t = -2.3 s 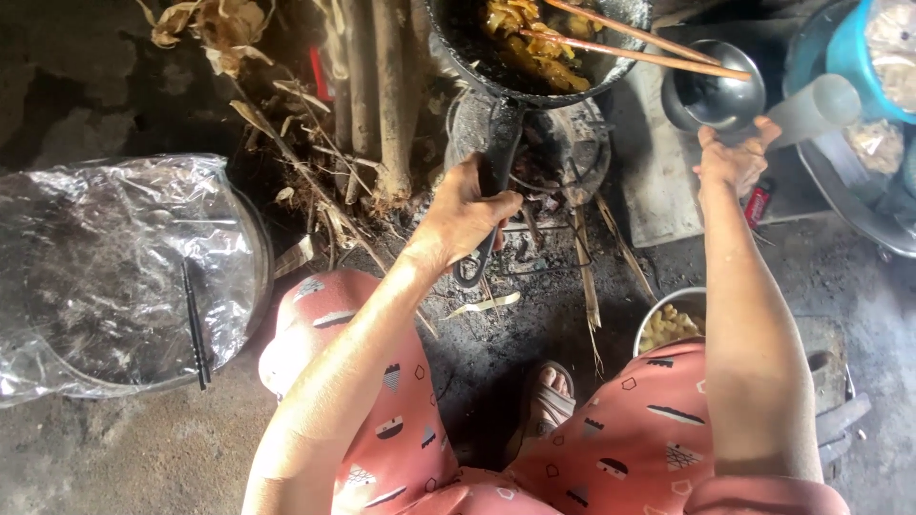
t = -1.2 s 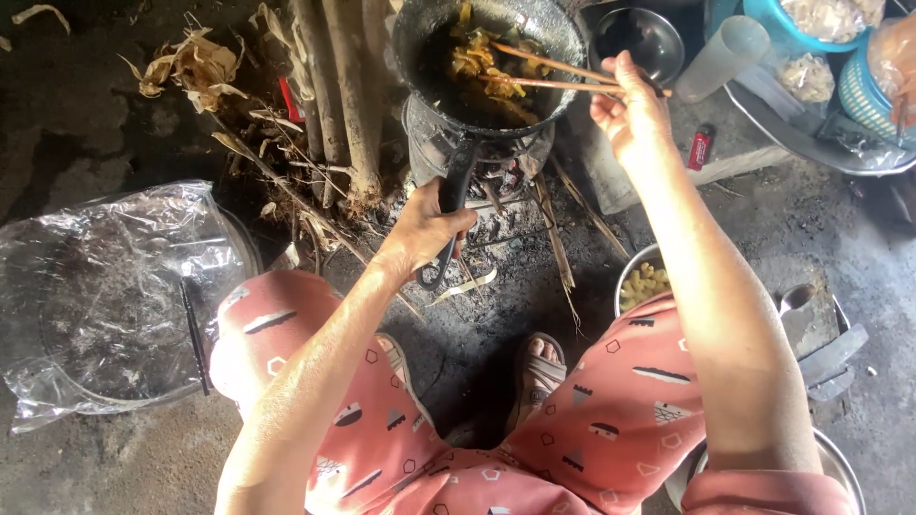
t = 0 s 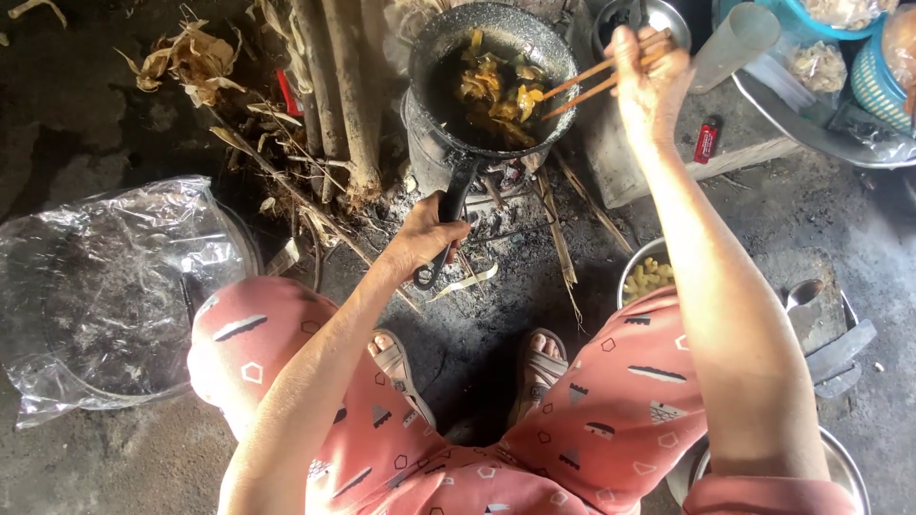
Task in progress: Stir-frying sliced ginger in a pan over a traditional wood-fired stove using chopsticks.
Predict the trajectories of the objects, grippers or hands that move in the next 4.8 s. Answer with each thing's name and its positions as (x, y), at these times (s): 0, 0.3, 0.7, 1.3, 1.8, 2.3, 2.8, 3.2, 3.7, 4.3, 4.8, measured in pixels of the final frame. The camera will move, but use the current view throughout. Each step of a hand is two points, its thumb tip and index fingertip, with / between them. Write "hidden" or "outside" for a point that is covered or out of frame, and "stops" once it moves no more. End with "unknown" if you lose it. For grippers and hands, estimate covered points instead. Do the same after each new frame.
pair of wooden chopsticks: (598, 77) (578, 73) (583, 76) (557, 63) (589, 52) (558, 29) (544, 32) (537, 38) (560, 37) (516, 70) (607, 58)
sliced ginger: (499, 94) (493, 93) (492, 88) (493, 90) (504, 80) (487, 87) (489, 83) (488, 85) (494, 83) (484, 80) (495, 77)
left hand: (466, 236)/(459, 210) (467, 233)/(462, 214) (476, 226)/(469, 208) (445, 151)/(432, 152) (459, 159)/(442, 160) (474, 201)/(452, 190) (477, 206)/(467, 189) (478, 209)/(470, 201) (478, 210)/(479, 193) (438, 163)/(422, 143) (439, 145)/(428, 128)
right hand: (620, 33)/(612, 46) (606, 33)/(596, 43) (615, 40)/(607, 40) (603, 33)/(595, 22) (622, 15)/(617, 7) outside (557, 17)/(551, 21) (560, 18)/(553, 25) (585, 16)/(575, 21) (522, 56)/(516, 58) (631, 29)/(623, 36)

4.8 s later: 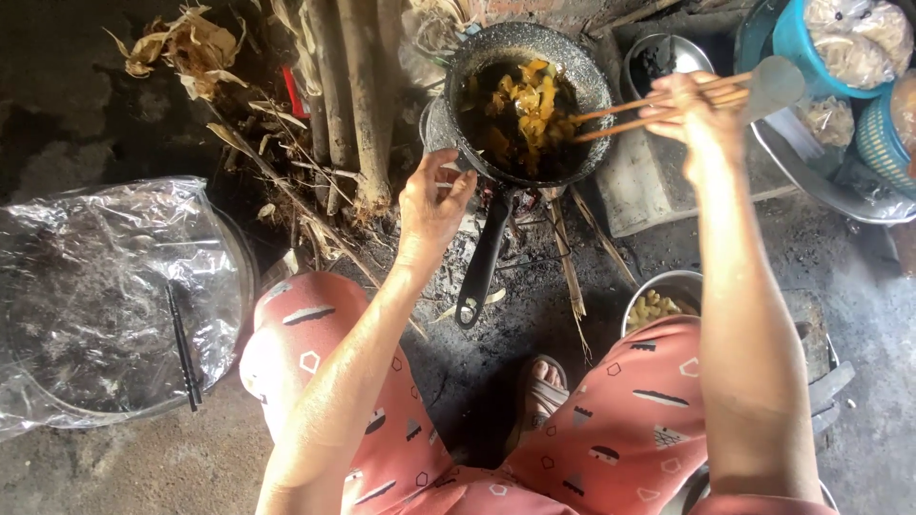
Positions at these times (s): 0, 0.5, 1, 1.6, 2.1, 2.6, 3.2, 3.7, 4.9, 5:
pair of wooden chopsticks: (658, 109) (617, 101) (666, 101) (610, 93) (603, 85) (641, 87) (616, 87) (592, 81) (618, 75) (612, 89)
left hand: (471, 176)/(460, 156) (451, 131)/(452, 109) (459, 141)/(456, 118) (461, 145)/(459, 125) (464, 141)/(462, 122) (462, 143)/(459, 124) stops
right hand: (675, 75)/(665, 80) (630, 73)/(621, 73) (685, 65)/(670, 70) (633, 61)/(621, 63) (640, 54)/(628, 57) (669, 56)/(654, 53) (652, 56)/(635, 48) (631, 48)/(616, 43) (625, 55)/(617, 52) (612, 73)/(602, 79)

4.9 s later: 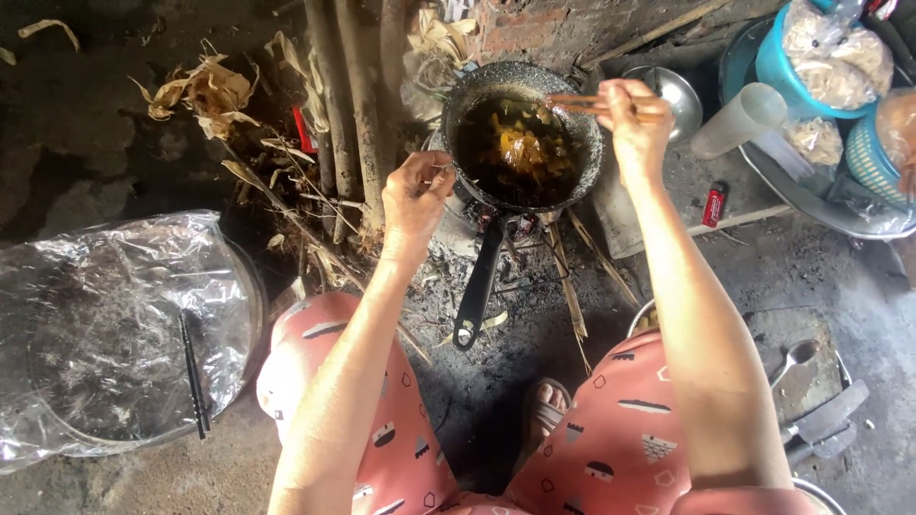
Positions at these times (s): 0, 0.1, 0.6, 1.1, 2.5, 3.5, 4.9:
pair of wooden chopsticks: (604, 106) (600, 119) (607, 125) (631, 133) (587, 144) (607, 128) (579, 133)
left hand: (455, 175)/(451, 157) (455, 175)/(451, 156) (452, 177)/(451, 162) (465, 198)/(461, 191) (464, 202)/(463, 191) (470, 221)/(464, 220) (493, 263)/(473, 245)
right hand: (610, 88)/(602, 85) (599, 105)/(590, 110) (618, 102)/(609, 99) (636, 107)/(630, 106) (597, 120)/(588, 122) (623, 106)/(616, 108) (596, 113)/(585, 113)

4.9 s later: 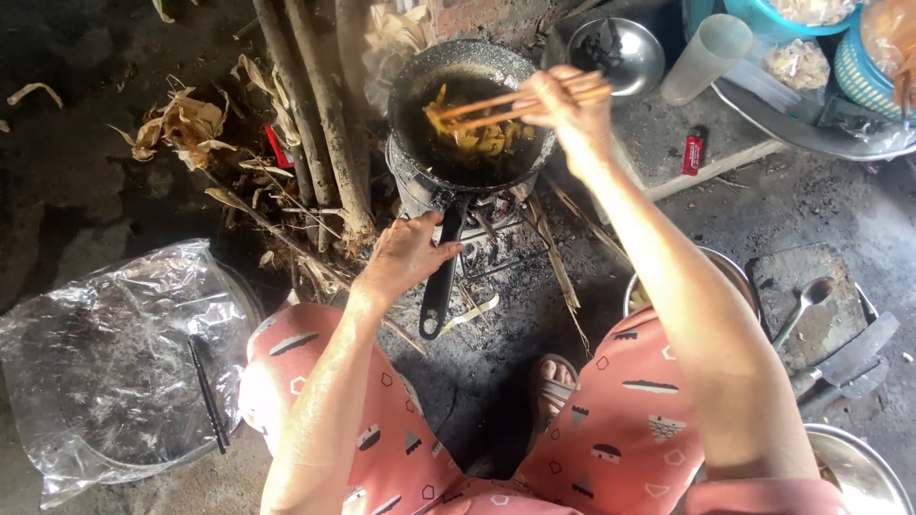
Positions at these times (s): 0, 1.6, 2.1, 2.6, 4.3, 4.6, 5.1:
pair of wooden chopsticks: (522, 104) (523, 93) (514, 128) (544, 100) (516, 96) (514, 90) (511, 121)
left hand: (461, 250)/(440, 235) (463, 248)/(444, 238) (466, 245)/(447, 229) (464, 242)/(442, 241) (457, 232)/(440, 230) (458, 236)/(438, 233) (462, 238)/(440, 242)
right hand: (534, 81)/(525, 83) (527, 77)/(525, 104) (510, 117)/(531, 148) (540, 83)/(534, 94) (515, 83)/(515, 107) (517, 83)/(510, 88) (506, 111)/(504, 124)

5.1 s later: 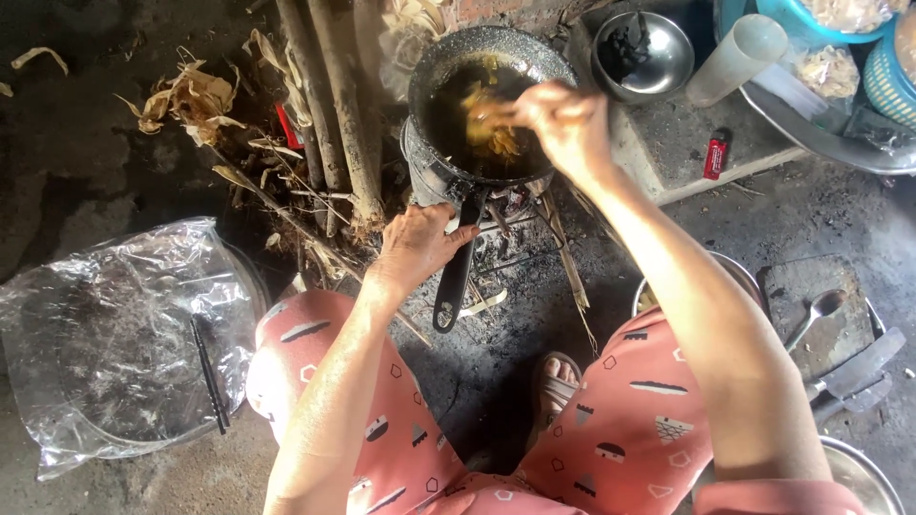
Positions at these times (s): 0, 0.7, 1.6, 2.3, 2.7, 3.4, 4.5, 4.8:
pair of wooden chopsticks: (532, 113) (565, 117) (532, 136) (546, 108) (556, 93) (542, 78) (595, 92) (560, 109)
sliced ginger: (491, 122) (484, 119) (485, 113) (491, 114) (497, 104) (492, 123) stops
left hand: (475, 231)/(451, 234) (468, 258)/(462, 236) (460, 236)/(437, 241) (462, 228)/(427, 219) (460, 224)/(429, 220) (470, 233)/(446, 222) stops
right hand: (529, 103)/(525, 116) (570, 88)/(559, 92) (532, 109)/(529, 131) (549, 88)/(547, 115) (545, 78)/(547, 103) (549, 64)/(538, 69) (583, 72)/(576, 92) (559, 88)/(555, 123)

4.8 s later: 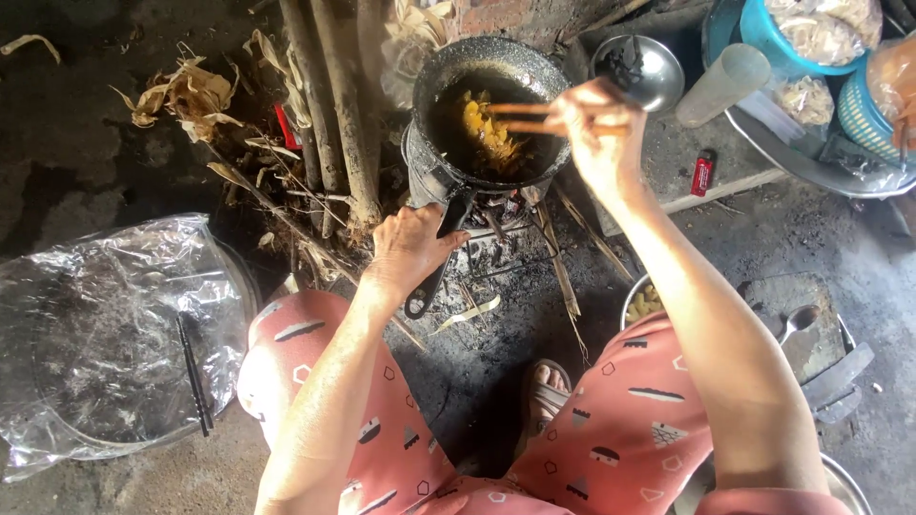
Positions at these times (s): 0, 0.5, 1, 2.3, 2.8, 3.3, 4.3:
pair of wooden chopsticks: (561, 120) (579, 108) (560, 144) (582, 101) (529, 91) (532, 139) (547, 154)
left hand: (468, 231)/(440, 227) (463, 222)/(430, 230) (465, 222)/(431, 222) (449, 204)/(426, 195) (457, 204)/(424, 201) (450, 197)/(429, 190) (452, 196)/(430, 191)
right hand: (561, 100)/(555, 133) (579, 91)/(571, 116) (566, 125)/(558, 134) (580, 77)/(575, 97) (533, 76)/(526, 86) (531, 123)/(537, 139) (540, 142)/(538, 153)

